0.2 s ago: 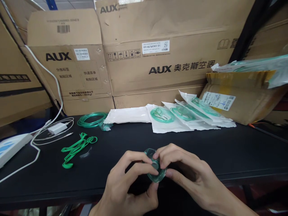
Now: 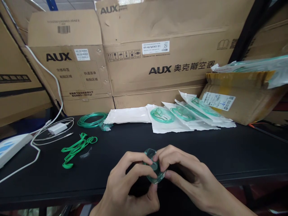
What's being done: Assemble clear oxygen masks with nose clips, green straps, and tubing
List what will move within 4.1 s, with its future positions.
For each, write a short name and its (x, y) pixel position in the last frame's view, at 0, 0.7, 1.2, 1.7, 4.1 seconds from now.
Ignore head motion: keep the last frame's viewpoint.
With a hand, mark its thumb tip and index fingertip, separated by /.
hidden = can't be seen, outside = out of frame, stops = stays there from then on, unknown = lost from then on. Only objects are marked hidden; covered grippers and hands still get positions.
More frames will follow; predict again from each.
clear oxygen mask: (155, 166) (159, 171) (161, 175) (158, 175) hidden
green elastic strap: (76, 144) (76, 144) (76, 144) (76, 144) (110, 122)
left hand: (146, 175)/(155, 176) (154, 182)/(162, 182) (159, 182)/(159, 184) (156, 182)/(160, 191) (115, 123)/(115, 128)
right hand: (162, 171)/(161, 176) (160, 180)/(163, 180) (161, 186)/(165, 195) (162, 182)/(166, 202) unknown

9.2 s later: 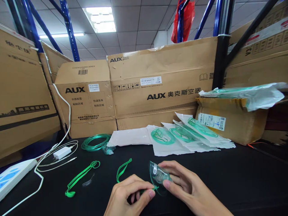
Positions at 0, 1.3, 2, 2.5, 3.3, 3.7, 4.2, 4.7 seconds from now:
clear oxygen mask: (160, 176) (152, 182) (154, 189) (152, 189) (155, 184) (157, 184) (157, 183) (156, 172)
green elastic strap: (124, 177) (132, 189) (137, 191) (141, 195) (138, 192) (138, 192) (141, 196) (143, 177)
right hand: (161, 179)/(157, 169) (158, 189)/(154, 195) (169, 180)/(170, 188) (183, 171)/(185, 177) (167, 174)/(160, 161) (158, 187)/(153, 174) (159, 187)/(152, 173) (158, 179)/(156, 167)

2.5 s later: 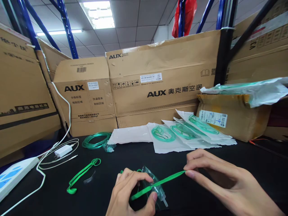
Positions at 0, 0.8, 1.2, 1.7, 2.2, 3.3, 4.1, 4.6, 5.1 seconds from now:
clear oxygen mask: (153, 185) (156, 181) (158, 181) (158, 179) (157, 169) (159, 175) (158, 175) (158, 175) (162, 186)
green elastic strap: (142, 192) (139, 189) (139, 189) (142, 192) (144, 174) (145, 174) (146, 172) (147, 174) (151, 180)
left hand: (146, 190)/(151, 183) (156, 189)/(156, 188) (139, 185)/(135, 166) (137, 169)/(148, 170) (141, 161)/(145, 157) (144, 172)/(151, 172) (139, 170)/(146, 170) (142, 172)/(149, 171) (146, 177)/(154, 174)
right hand: (184, 168)/(186, 174) (167, 171)/(160, 158) (158, 184)/(153, 171) (159, 184)/(153, 170) (159, 176)/(157, 164) (157, 183)/(157, 167) (159, 182)/(155, 166) (156, 184)/(155, 167) (159, 170)/(153, 170)

